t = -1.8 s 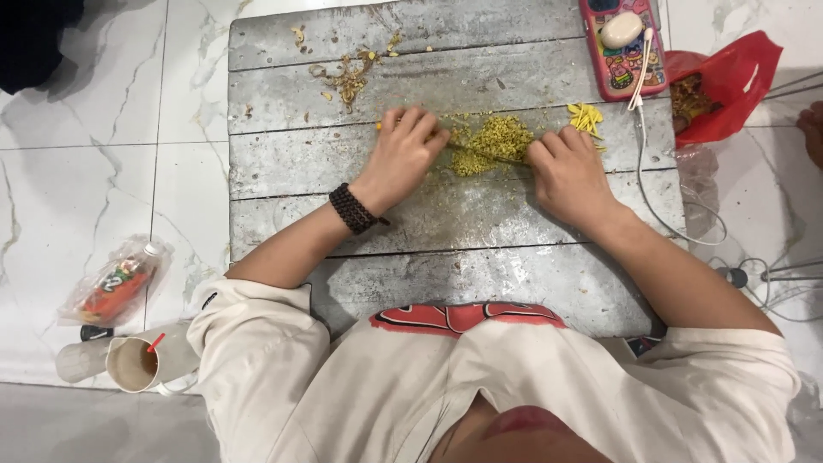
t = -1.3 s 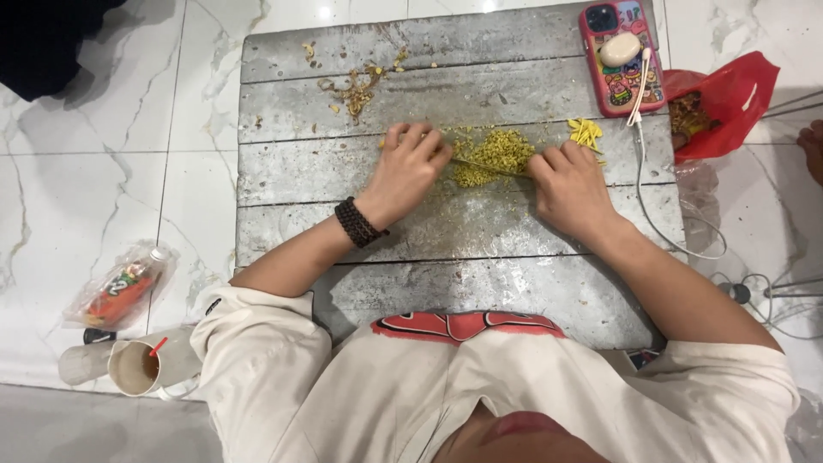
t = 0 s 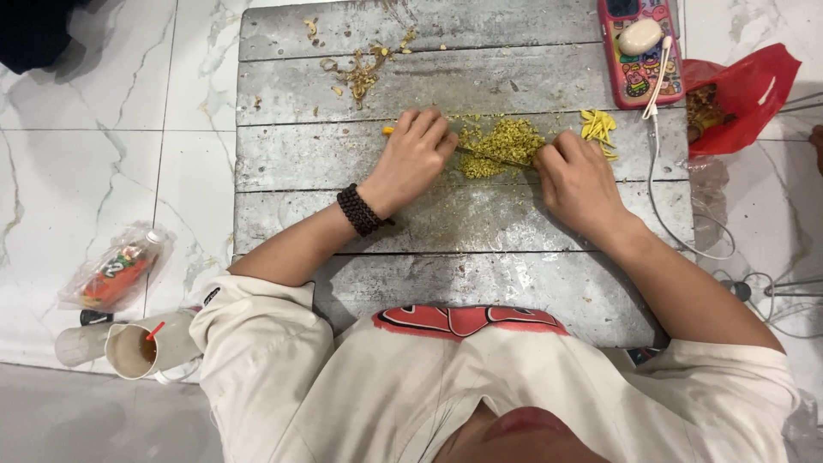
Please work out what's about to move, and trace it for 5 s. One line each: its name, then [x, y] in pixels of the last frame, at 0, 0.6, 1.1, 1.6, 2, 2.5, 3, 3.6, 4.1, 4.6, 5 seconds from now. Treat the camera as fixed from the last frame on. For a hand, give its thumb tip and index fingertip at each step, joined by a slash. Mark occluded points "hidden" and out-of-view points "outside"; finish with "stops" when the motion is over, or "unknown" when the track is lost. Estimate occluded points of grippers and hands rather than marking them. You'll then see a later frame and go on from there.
knife with yellow handle: [467, 152] [465, 151] [468, 150] [467, 146] [465, 150] [463, 170] [465, 157] [467, 140] stops
left hand: [451, 142]/[448, 143] [447, 141]/[448, 141] [447, 145]/[448, 143] [450, 137]/[447, 137] [448, 140]/[448, 140] [444, 172]/[443, 171] [449, 149]/[450, 147] [455, 136]/[450, 141] [459, 135]/[457, 140] stops

